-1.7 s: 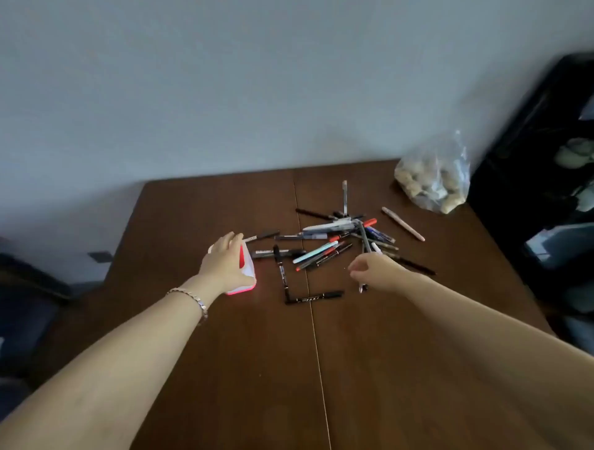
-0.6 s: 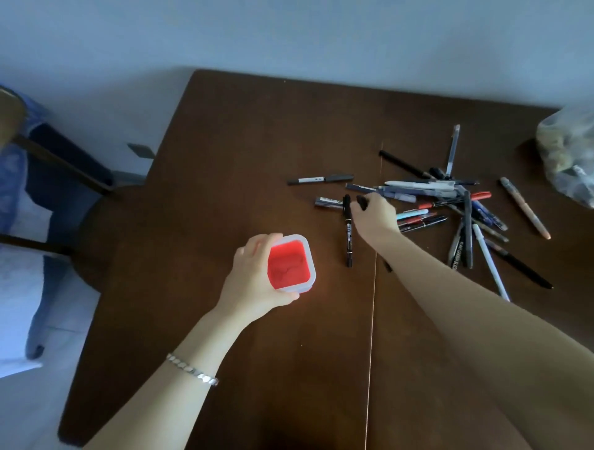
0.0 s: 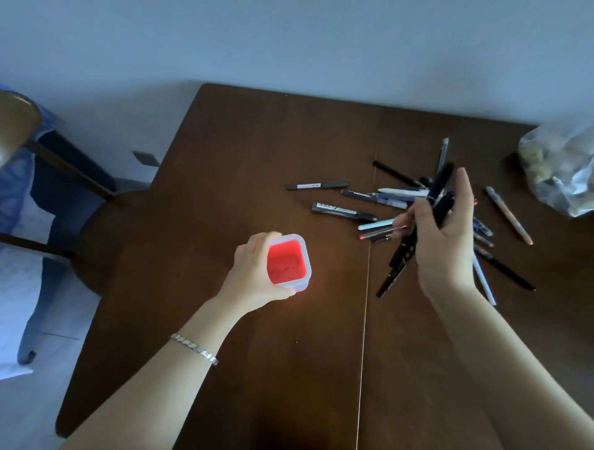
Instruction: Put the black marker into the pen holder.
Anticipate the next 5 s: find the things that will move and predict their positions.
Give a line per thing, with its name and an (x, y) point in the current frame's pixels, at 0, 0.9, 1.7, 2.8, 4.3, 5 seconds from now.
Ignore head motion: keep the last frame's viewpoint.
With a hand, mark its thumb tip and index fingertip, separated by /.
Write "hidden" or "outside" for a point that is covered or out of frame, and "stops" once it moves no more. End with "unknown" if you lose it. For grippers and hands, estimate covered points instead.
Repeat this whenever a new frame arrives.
red and white pen holder: (288, 264) (400, 308) (378, 286) (377, 289) (374, 290) (426, 289)
black twin-tip marker: (422, 213) (384, 297) (372, 277) (372, 277) hidden hidden
black twin-tip marker: (411, 249) (392, 310) (376, 284) (376, 284) hidden hidden
white pen: (483, 277) (483, 277) (490, 253) (392, 302) stops
black pencil: (506, 269) (506, 269) (483, 261) (380, 291) hidden hidden
gray pen: (458, 234) (458, 234) (458, 234) (458, 234) (384, 287) (444, 290)
slim black pen: (447, 257) (447, 257) (447, 257) (447, 257) (382, 277) hidden
left hand: (297, 294)/(283, 238) (423, 348)/(400, 268) (386, 317)/(374, 254) (383, 318)/(371, 253) (382, 316)/(372, 253) (382, 303)/(392, 245)
right hand: (426, 195)/(460, 162) (424, 278)/(414, 257) (499, 271)/(503, 260) (419, 258)/(410, 240) (396, 271)/(390, 252) (414, 328)/(435, 266)

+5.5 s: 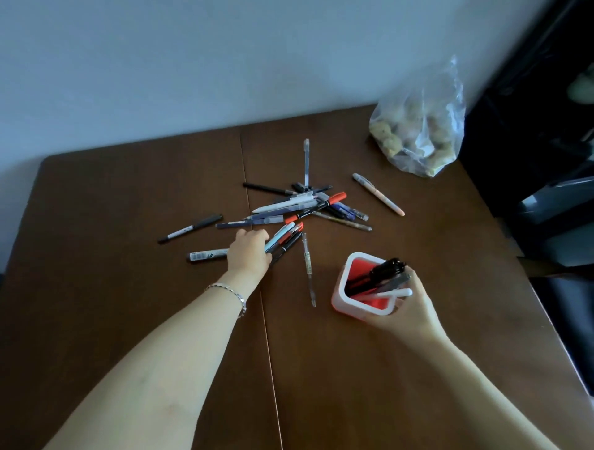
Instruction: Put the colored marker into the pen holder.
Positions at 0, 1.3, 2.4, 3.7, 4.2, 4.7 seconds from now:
red and white pen holder: (366, 288) (335, 371) (379, 312) (328, 346) (321, 347) (321, 357)
light blue and red pens: (280, 237) (317, 357) (317, 324) stops
thin black marker: (288, 246) (288, 246) (303, 255) (296, 330) (298, 355) (298, 355)
transparent pen: (309, 269) (309, 269) (310, 256) outside outside (252, 437)
left hand: (270, 249)/(266, 234) (324, 351)/(305, 321) (307, 272)/(295, 261) (308, 326)/(308, 313) (269, 381)/(259, 362) (248, 387)/(246, 388)
right hand: (353, 317)/(381, 268) (309, 413)/(328, 332) (372, 344)/(388, 289) (308, 379)/(327, 316) (303, 378)/(326, 329) (299, 385)/(322, 330)

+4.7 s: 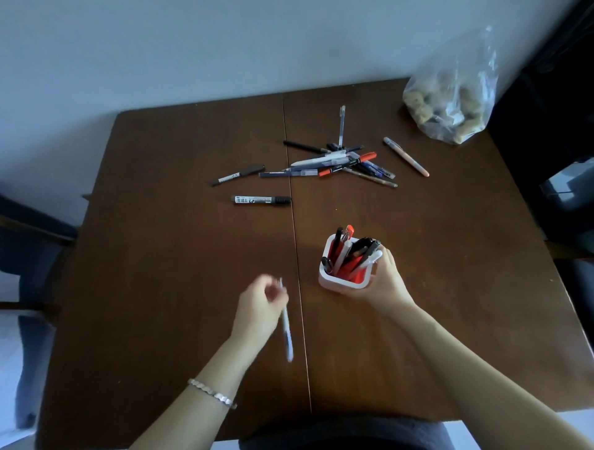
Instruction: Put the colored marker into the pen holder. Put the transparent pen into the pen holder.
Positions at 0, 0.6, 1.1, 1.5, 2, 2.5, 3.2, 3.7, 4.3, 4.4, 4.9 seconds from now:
red and white pen holder: (346, 265) (352, 262) (323, 209) (320, 208) (319, 217) (330, 256) (327, 253) (324, 253) (322, 216) stops
transparent pen: (286, 322) (343, 251) (313, 219) (313, 219) (313, 219) hidden hidden hidden hidden hidden hidden
thick white marker with black cap: (261, 199) (261, 199) (266, 199) (244, 167) (241, 180) (301, 227) (333, 261) hidden hidden hidden hidden
gray pen with white label: (238, 175) (238, 175) (238, 175) (251, 170) (248, 177) (315, 222) (330, 221) (341, 220) stops
olive patterned pen: (371, 177) (371, 177) (371, 177) (371, 177) (371, 177) (371, 177) (371, 177) (371, 177) (382, 164) (390, 159) (399, 170)
left hand: (285, 287)/(283, 286) (341, 254)/(338, 250) (263, 199)/(262, 180) (238, 172)/(235, 169) (250, 188)/(251, 189) (323, 229)/(312, 205) (322, 245)/(326, 238) (337, 274)/(320, 215) (329, 242)/(314, 184) stops
right hand: (328, 279)/(348, 250) (329, 283)/(356, 242) (310, 227)/(330, 192) (315, 233)/(327, 191) (312, 241)/(328, 197) (312, 282)/(331, 232) (312, 278)/(327, 233) (392, 193)/(389, 177) (405, 176)/(403, 178) (414, 166)/(410, 169) (417, 154)/(413, 153)

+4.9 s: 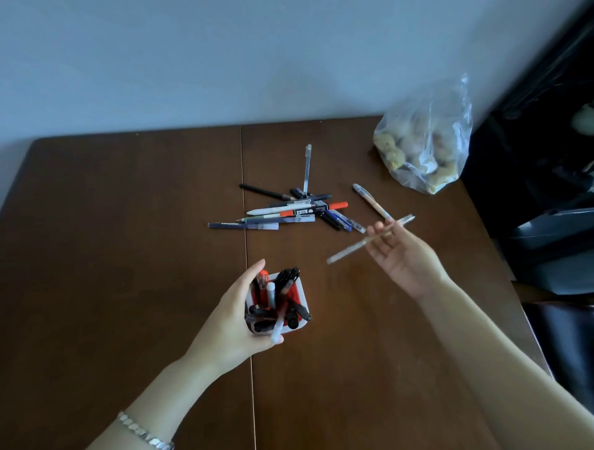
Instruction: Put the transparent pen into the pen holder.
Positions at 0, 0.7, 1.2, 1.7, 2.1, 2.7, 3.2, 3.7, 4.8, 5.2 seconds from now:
olive patterned pen: (370, 239) (382, 270) (378, 204) (335, 269) (304, 285) (295, 288) (288, 290) hidden hidden hidden
peach pen: (373, 203) (373, 203) (373, 213) (348, 246) (306, 277) (297, 281) (291, 284) (291, 284) hidden hidden
pair of blue pens: (345, 221) (345, 221) (345, 221) (345, 221) (345, 221) (345, 221) (332, 215) (361, 282) (307, 283) (303, 283)
right hand: (391, 221)/(386, 222) (370, 226)/(362, 238) (367, 210)/(378, 204) (346, 244)/(347, 235) (299, 279)/(306, 234) (284, 283)/(272, 263) (335, 218)/(341, 210) (377, 302)/(370, 299) (317, 270)/(306, 261) (275, 324)/(292, 268)

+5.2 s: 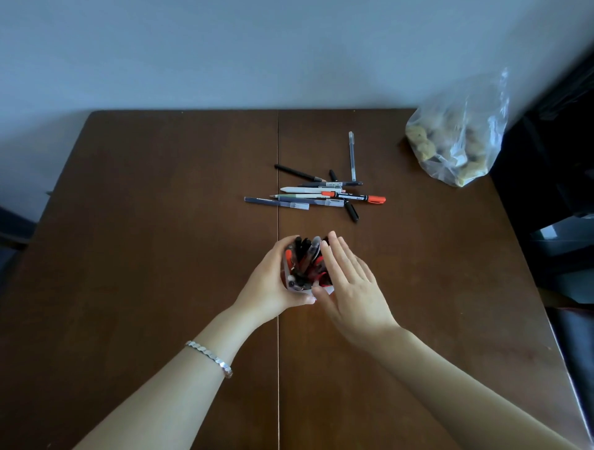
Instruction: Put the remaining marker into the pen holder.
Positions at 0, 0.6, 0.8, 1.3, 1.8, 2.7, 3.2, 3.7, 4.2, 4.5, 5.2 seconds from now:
red and white pen holder: (308, 269) (311, 267) (309, 267) (310, 272) (311, 273) (308, 273) (311, 272) (311, 272) (310, 271) (332, 257) (343, 258)
red twin-tip marker: (354, 197) (346, 196) (347, 199) (404, 275) (357, 266) (322, 241) (400, 247) (331, 259) (359, 262) stops
black marker: (347, 205) (347, 205) (340, 186) (381, 254) (337, 273) (309, 277) hidden hidden hidden hidden hidden
pair of gel pens with frosted caps: (293, 203) (293, 203) (293, 203) (293, 203) (293, 203) (293, 203) (293, 203) (293, 203) (293, 203) (295, 210) (255, 206)
left hand: (321, 297)/(305, 238) (313, 294)/(310, 244) (315, 292)/(311, 244) (321, 297)/(308, 245) (317, 294)/(307, 244) (318, 295)/(307, 247) (317, 293)/(307, 245) (317, 294)/(305, 244) (286, 288)/(297, 226) (275, 211)/(282, 189) (265, 214)/(267, 214)
right hand: (311, 281)/(327, 235) (348, 205)/(359, 186) (350, 212)/(357, 204) (406, 284)/(394, 294) (367, 261)/(361, 278) (316, 262)/(310, 253) (409, 260)/(393, 247) (343, 251)/(325, 238) (313, 306)/(326, 233) (329, 287)/(343, 228) (339, 286)/(355, 230)

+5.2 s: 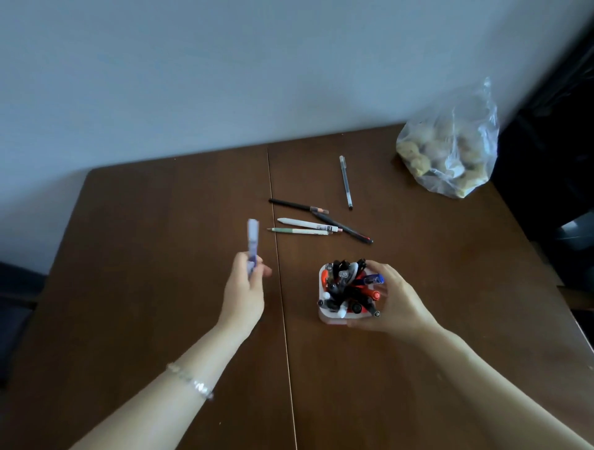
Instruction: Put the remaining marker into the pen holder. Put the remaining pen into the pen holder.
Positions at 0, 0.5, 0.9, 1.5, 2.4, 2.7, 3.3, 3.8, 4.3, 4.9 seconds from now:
red and white pen holder: (346, 295) (341, 313) (342, 315) (344, 310) (305, 257) (292, 241) (292, 242) (306, 279) (308, 293) (302, 294)
pair of gel pens with frosted caps: (252, 247) (296, 283) (303, 287) (298, 280) (292, 273) (292, 273) (292, 273) hidden hidden hidden
dark retractable pen: (343, 227) (343, 227) (343, 227) (343, 227) (339, 216) (385, 174) (371, 203) (361, 220) (325, 261) hidden
clear gel pen with black ink: (346, 182) (346, 182) (346, 182) (346, 182) (346, 182) (346, 182) (358, 192) (365, 205) (326, 254) hidden
left hand: (260, 259)/(262, 259) (314, 286)/(320, 287) (323, 300)/(328, 282) (352, 323)/(344, 279) (315, 282)/(298, 225) (303, 266)/(292, 214) (299, 266)/(293, 218) (316, 302)/(301, 246) (319, 319)/(308, 273) (320, 305)/(304, 263)
right hand: (345, 327)/(356, 263) (333, 350)/(344, 280) (329, 347)/(344, 283) (334, 343)/(343, 281) (353, 220)/(350, 216) (378, 139)/(377, 138) (349, 183)/(357, 185) (364, 197)/(402, 143) (319, 260)/(314, 219) (288, 299)/(298, 261)

